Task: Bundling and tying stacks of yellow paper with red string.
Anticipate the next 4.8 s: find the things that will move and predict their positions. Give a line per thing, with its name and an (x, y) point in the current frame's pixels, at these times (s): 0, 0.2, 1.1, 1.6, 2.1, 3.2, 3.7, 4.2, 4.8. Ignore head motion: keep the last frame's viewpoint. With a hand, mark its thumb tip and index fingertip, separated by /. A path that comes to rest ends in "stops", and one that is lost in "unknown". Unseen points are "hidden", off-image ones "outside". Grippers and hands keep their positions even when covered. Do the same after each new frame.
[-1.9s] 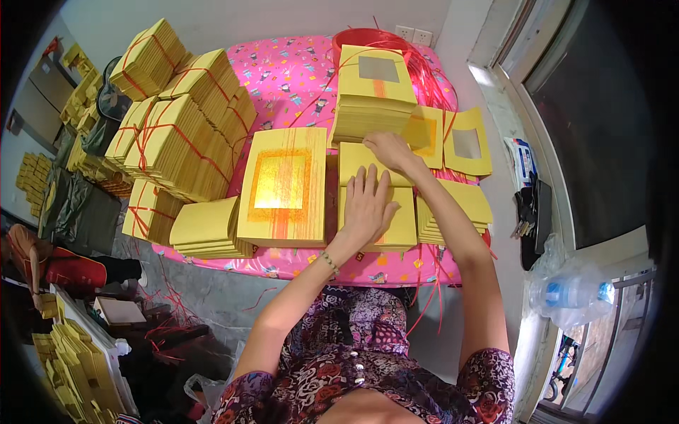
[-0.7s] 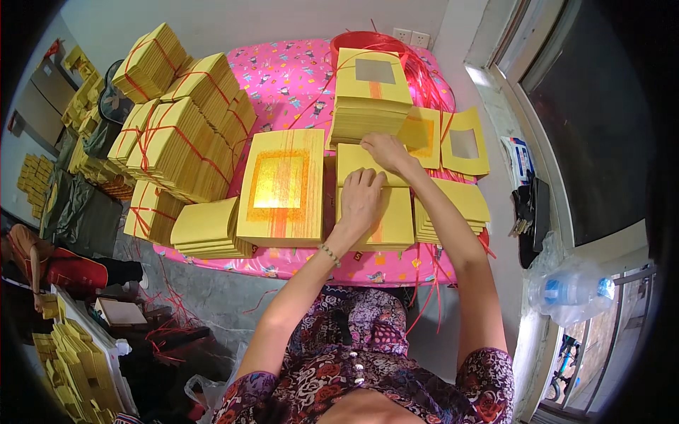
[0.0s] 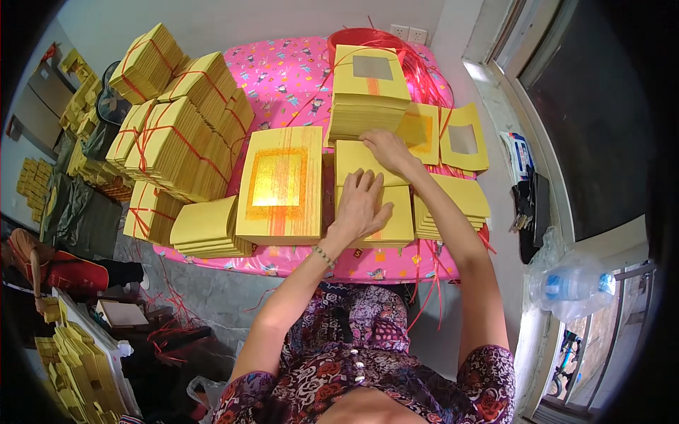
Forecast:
folded yellow paper: (367, 162) (366, 161) (369, 161) (368, 160) (383, 171) (402, 240) (376, 244) (370, 263) (354, 282)
left hand: (388, 204)/(379, 175) (386, 205)/(378, 176) (376, 202)/(370, 175) (374, 185)/(363, 179) (371, 196)/(370, 185) (392, 242)/(392, 218) (368, 239)/(370, 226) (362, 256)/(361, 242) (344, 276)/(344, 261)
right hand: (366, 141)/(365, 139) (382, 147)/(377, 139) (392, 195)/(385, 177) (393, 189)/(390, 181) (410, 209)/(437, 183) (431, 240)/(434, 215) (389, 267)/(385, 257) (400, 257)/(395, 258) (382, 281)/(378, 272)

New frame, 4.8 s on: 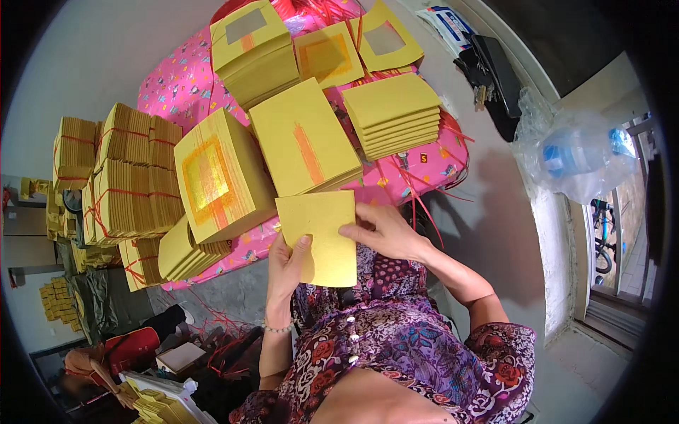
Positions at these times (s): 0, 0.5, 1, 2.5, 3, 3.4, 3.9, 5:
folded yellow paper: (320, 236) (327, 235) (313, 217) (393, 106) (394, 110) (396, 109) hidden hidden
stack of folded yellow papers: (393, 113) (393, 113) (393, 113) (395, 118) (396, 123) (397, 123) (397, 121) (319, 109)
left hand: (308, 235)/(305, 219) (314, 232)/(312, 216) (298, 219)/(295, 202) (394, 94)/(375, 94) (396, 103)/(378, 96) (397, 104)/(374, 93) (394, 102)/(374, 103) (304, 107)/(273, 95)
right hand: (345, 225)/(342, 216) (354, 249)/(357, 245) (353, 259)/(360, 259) (425, 105)/(424, 111) (426, 111)/(426, 116) (432, 125)/(448, 122) (411, 122)/(408, 132) (339, 87)/(329, 90)

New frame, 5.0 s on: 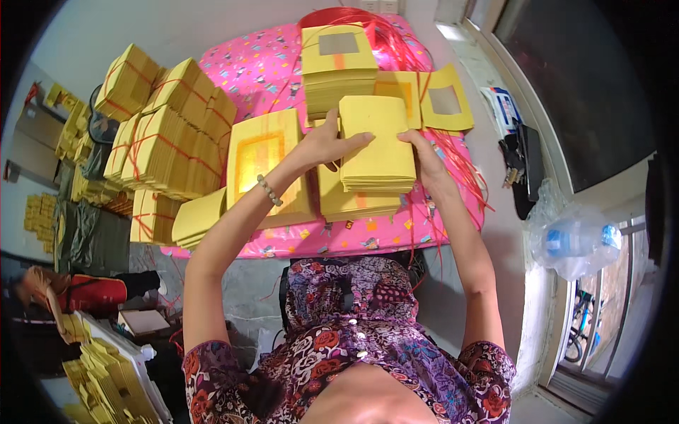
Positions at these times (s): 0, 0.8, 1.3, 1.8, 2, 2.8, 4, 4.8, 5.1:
stack of folded yellow papers: (376, 143) (361, 156) (360, 160) (328, 161) (319, 167) stops
stack of folded yellow papers: (198, 219) (198, 219) (198, 219) (198, 219) (198, 219) (213, 225) (169, 243) (257, 153) (254, 160)
left hand: (372, 139)/(342, 116) (358, 154)/(361, 125) (376, 157)/(367, 127) (263, 196)/(245, 172) (209, 245)/(199, 238) (205, 232)/(216, 231) (163, 270)/(158, 252) (262, 191)/(214, 145) (265, 192)/(209, 150)
right hand: (402, 132)/(390, 130) (379, 144)/(384, 114) (386, 146)/(381, 123) (347, 123)/(335, 97) (261, 159)/(249, 146) (220, 225)/(214, 222) (181, 216)/(173, 174) (288, 169)/(263, 94) (209, 152)/(192, 90)

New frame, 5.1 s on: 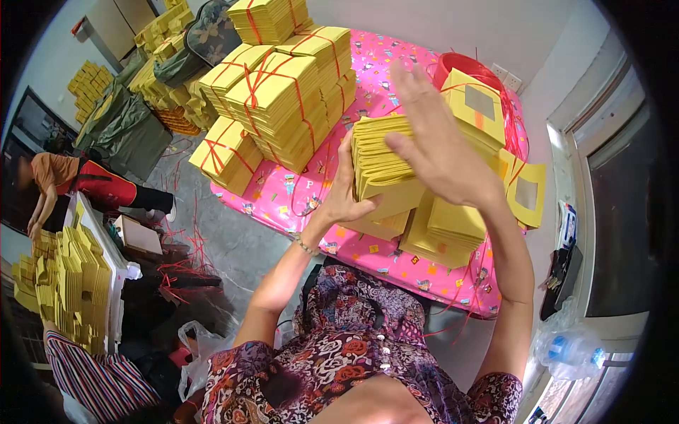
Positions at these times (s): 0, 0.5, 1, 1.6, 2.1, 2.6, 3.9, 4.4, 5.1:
stack of folded yellow papers: (387, 164) (388, 162) (391, 156) (390, 156) (390, 159) (410, 137) (466, 186) stops
left hand: (380, 197)/(350, 128) (383, 203)/(356, 130) (386, 202)/(358, 128) (387, 198)/(359, 131) (384, 201)/(359, 135) (390, 135)/(386, 116) (458, 162)/(456, 165) (462, 168)/(458, 170) (464, 162)/(457, 166)
right hand: (387, 141)/(398, 72) (388, 153)/(383, 110) (403, 200)/(392, 172) (399, 191)/(391, 160) (397, 192)/(392, 161) (456, 164)/(490, 111) (491, 191)/(481, 191) (489, 199)/(495, 191) (475, 185)/(488, 158)

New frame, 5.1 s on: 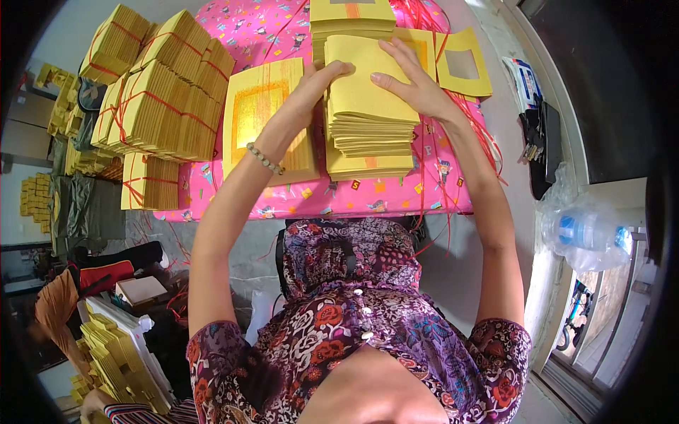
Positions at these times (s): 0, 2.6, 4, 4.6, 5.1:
stack of folded yellow papers: (369, 88) (381, 75) (385, 71) (392, 70) (385, 67)
red plastic string: hidden hidden hidden (439, 140) (445, 116)
left hand: (347, 61)/(350, 69) (317, 53)/(349, 54) (316, 41)/(341, 33) (314, 38)/(340, 33) (297, 56)/(311, 48)

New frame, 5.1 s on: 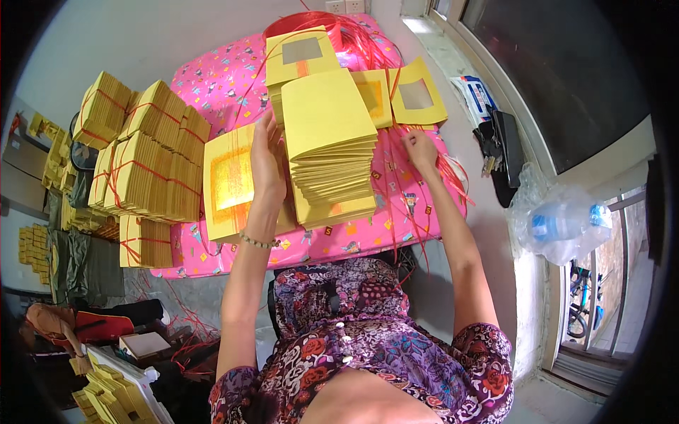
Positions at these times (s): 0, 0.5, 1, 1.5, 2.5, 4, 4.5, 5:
stack of folded yellow papers: (335, 192) (335, 192) (335, 192) (335, 192) (335, 192) (336, 194) (337, 194) (356, 187)
stack of folded yellow papers: (328, 122) (328, 122) (328, 122) (328, 122) (328, 122) (328, 132) (329, 134) (348, 128)
red plastic string: (408, 148) (423, 153) (388, 218) (399, 158) (328, 81) (324, 120) (324, 121) (342, 115)
left hand: (256, 122)/(270, 111) (294, 219)/(310, 194) (381, 179)/(405, 188) (399, 127)/(424, 134) (235, 76)/(247, 70) (309, 146)/(312, 155) (312, 144)/(315, 151) (311, 149)/(323, 153)
right hand: (403, 140)/(409, 139) (440, 140)/(440, 145) (404, 300)/(405, 296) (413, 256)/(420, 255) (413, 81)/(399, 87) (359, 135)/(357, 146) (359, 136)/(358, 144) (375, 134)/(367, 138)

